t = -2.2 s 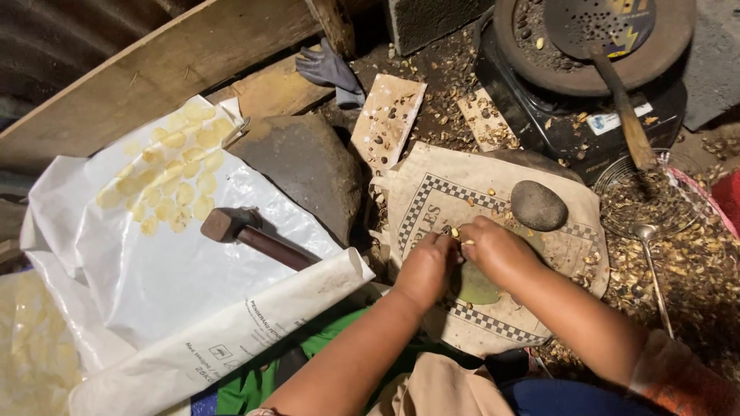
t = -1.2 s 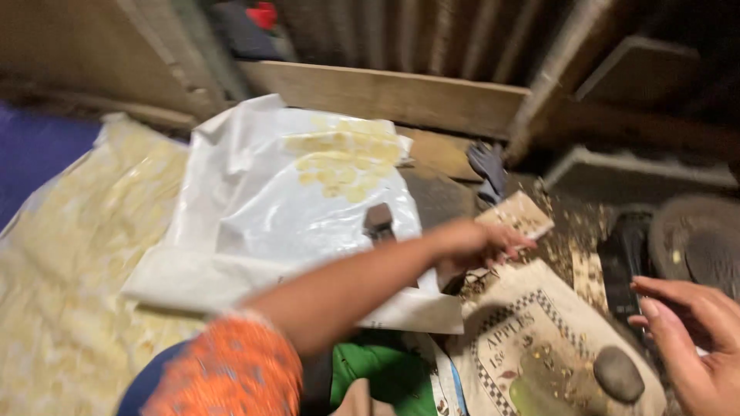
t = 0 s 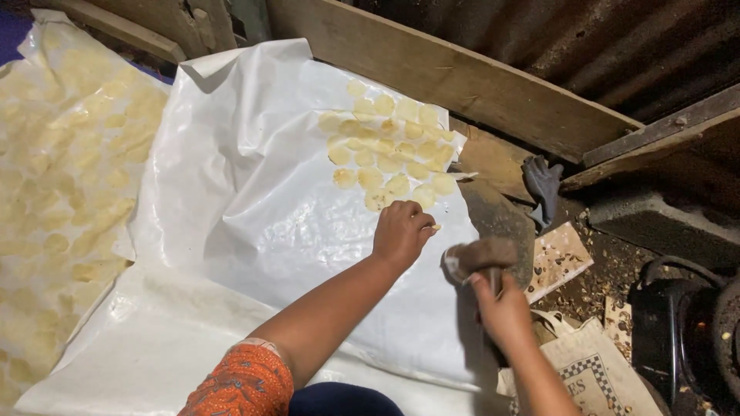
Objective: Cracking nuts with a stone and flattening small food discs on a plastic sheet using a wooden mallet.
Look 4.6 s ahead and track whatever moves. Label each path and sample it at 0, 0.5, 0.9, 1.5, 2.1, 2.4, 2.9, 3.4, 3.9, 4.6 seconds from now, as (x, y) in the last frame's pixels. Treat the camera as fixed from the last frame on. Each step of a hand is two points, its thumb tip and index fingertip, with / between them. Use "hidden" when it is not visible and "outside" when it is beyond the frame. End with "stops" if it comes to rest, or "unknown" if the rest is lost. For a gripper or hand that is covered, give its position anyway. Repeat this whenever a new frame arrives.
wooden-handled mallet: (488, 263) (455, 227) (454, 220) (452, 226) (470, 212) (457, 224) (429, 237) (437, 238) (423, 246) (440, 227)
handful of peeled nut kernels: (435, 228) hidden hidden hidden (389, 227) (400, 234) hidden hidden hidden (367, 227)
left hand: (431, 227)/(428, 223) (413, 231)/(411, 221) (396, 229)/(395, 222) (412, 226)/(401, 225) (392, 233)/(390, 225) (402, 235)/(399, 230) (379, 238)/(377, 231) (371, 250)/(373, 244) (383, 231)/(383, 226) (366, 229)/(366, 225)
right hand: (478, 278)/(486, 276) (443, 244)/(466, 245) (447, 234)/(470, 233) (441, 243)/(461, 249) (460, 229)/(481, 234) (447, 237)/(465, 245) (421, 254)/(445, 250) (426, 256)/(446, 263) (421, 268)/(442, 271) (428, 248)/(450, 254)

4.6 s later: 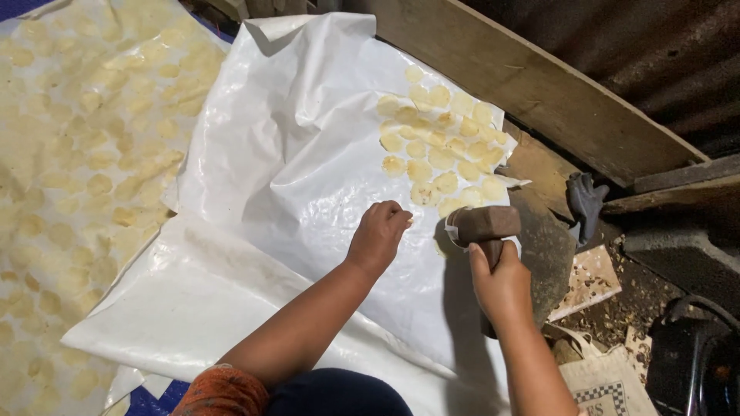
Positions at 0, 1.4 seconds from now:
wooden-handled mallet: (486, 231) (444, 222)
left hand: (409, 222)/(410, 217) (388, 213)/(391, 197)
right hand: (470, 250)/(490, 259) (432, 248)/(454, 247)

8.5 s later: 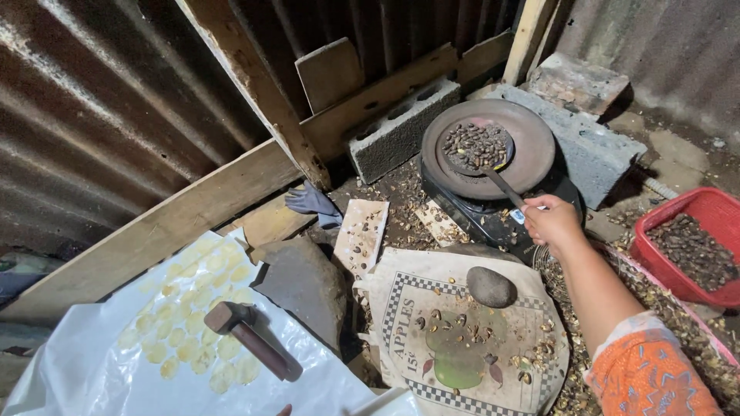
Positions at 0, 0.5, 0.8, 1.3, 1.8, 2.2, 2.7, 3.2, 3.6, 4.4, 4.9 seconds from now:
wire mesh strainer: hidden (573, 261) (573, 265) (595, 252) (614, 105) (406, 126) (438, 140) (471, 151) stops
perforated skimmer with wooden handle: (478, 148) (478, 150) (478, 150) (478, 150) (478, 150) (480, 153) (515, 138) (499, 136) (508, 130) (709, 220) (709, 220)
batch of roasted brown nuts: (476, 144) (476, 148) (476, 148) (476, 148) (476, 148) (475, 151) (510, 136) (479, 147) (473, 157) stops
right hand: (527, 210)/(527, 201) (610, 322)/(631, 341) (605, 347)/(623, 336) (585, 338)/(578, 334) (578, 225)/(558, 217) (516, 216)/(513, 214) (584, 217)/(581, 208) (548, 205)/(541, 196) (549, 222)/(544, 189) (426, 325)/(418, 318) (579, 327)/(584, 326)

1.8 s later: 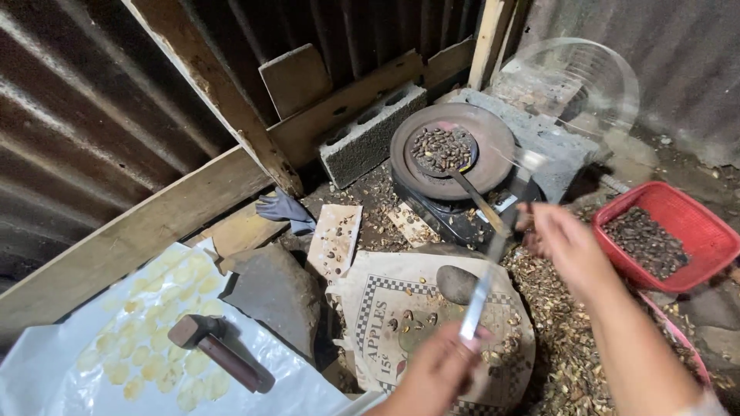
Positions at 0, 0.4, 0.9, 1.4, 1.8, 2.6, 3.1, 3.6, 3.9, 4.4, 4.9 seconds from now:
wire mesh strainer: (564, 102) (375, 126) (408, 140) (439, 150) (442, 155) (440, 154) (440, 154) (440, 154) (447, 145) (454, 104) (454, 131)
perforated skimmer with wooden handle: (443, 151) (447, 153) (477, 137) (459, 136) (464, 129) (664, 209) stops
batch of roasted brown nuts: (441, 149) (443, 150) (475, 135) (448, 147) (441, 156) (436, 154) (436, 154) (436, 154) (446, 147) (456, 96) (453, 134)
left hand: (476, 342)/(492, 338) (372, 267)/(383, 268) (394, 242)/(400, 253) (418, 240)/(426, 250) (418, 261)/(416, 279) (393, 365)/(377, 332) (389, 353)/(376, 328) (393, 343)/(384, 322) stops
right hand: (538, 216)/(520, 210) (484, 212)/(482, 210) (545, 209)/(543, 201) (512, 199)/(506, 192) (513, 215)/(507, 184) (401, 322)/(393, 316) (547, 315)/(552, 315) (429, 240)/(435, 225) (503, 232)/(501, 217) (527, 217)/(522, 200) (527, 225)/(520, 211)

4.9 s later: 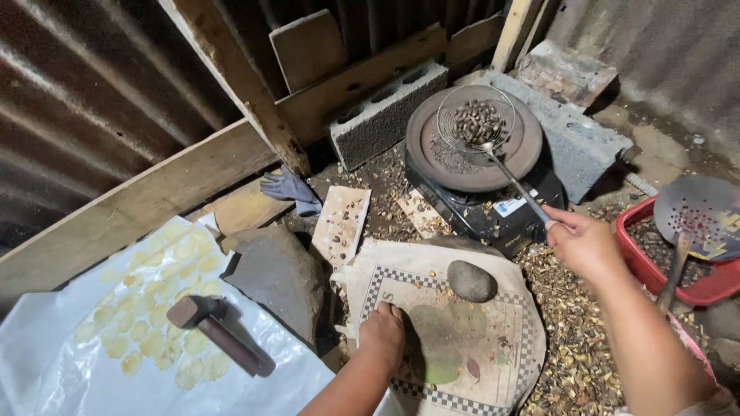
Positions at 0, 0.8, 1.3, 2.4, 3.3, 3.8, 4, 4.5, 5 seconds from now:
round grey stone: (472, 281) (472, 281) (472, 281) (483, 305) (463, 301) (448, 299) (457, 291) (444, 300) (430, 304)
wire mesh strainer: (479, 120) (461, 143) stops
batch of roasted brown nuts: (478, 122) (454, 152) stops
left hand: (393, 331)/(388, 316) (388, 292)/(382, 283) (404, 259)/(408, 253) (439, 307)/(431, 298) (430, 302)/(425, 296) (433, 309)/(426, 289) (420, 306)/(420, 296) (414, 308)/(411, 295) (413, 308)/(409, 299)
right hand: (550, 228)/(543, 212) (450, 144)/(476, 128) (470, 134)/(469, 138) (475, 313)/(475, 290) (457, 305)/(457, 286) (443, 305)/(440, 287) (451, 295)/(450, 276) (438, 305)/(432, 286) (428, 308)/(418, 290)

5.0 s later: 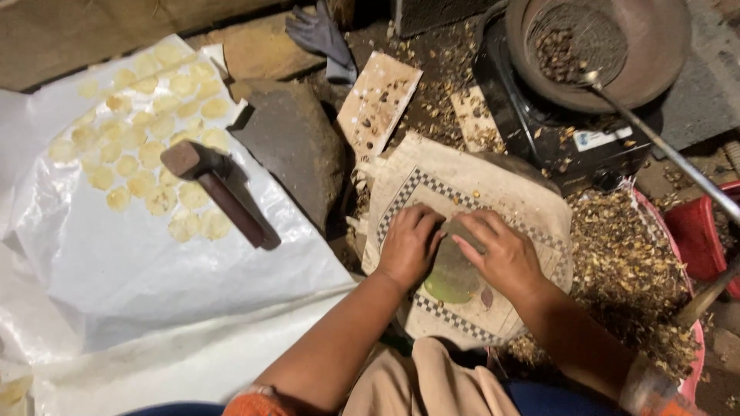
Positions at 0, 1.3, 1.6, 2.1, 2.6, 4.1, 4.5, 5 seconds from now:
round grey stone: (467, 236) (468, 224) (474, 216) (477, 214) (472, 209) (482, 207) (473, 217) (477, 220)
left hand: (443, 234)/(441, 222) (438, 227)/(440, 203) (434, 221)/(435, 209) (442, 223)/(441, 216) (440, 226)/(434, 222) (448, 222)/(448, 212) (446, 243)/(451, 214) (444, 223)/(446, 214)
right hand: (462, 238)/(459, 218) (460, 231)/(461, 209) (463, 218)/(469, 196) (468, 218)/(472, 195) (466, 215)/(468, 191) (471, 215)/(476, 188) (467, 222)/(466, 199) (471, 225)/(478, 204)

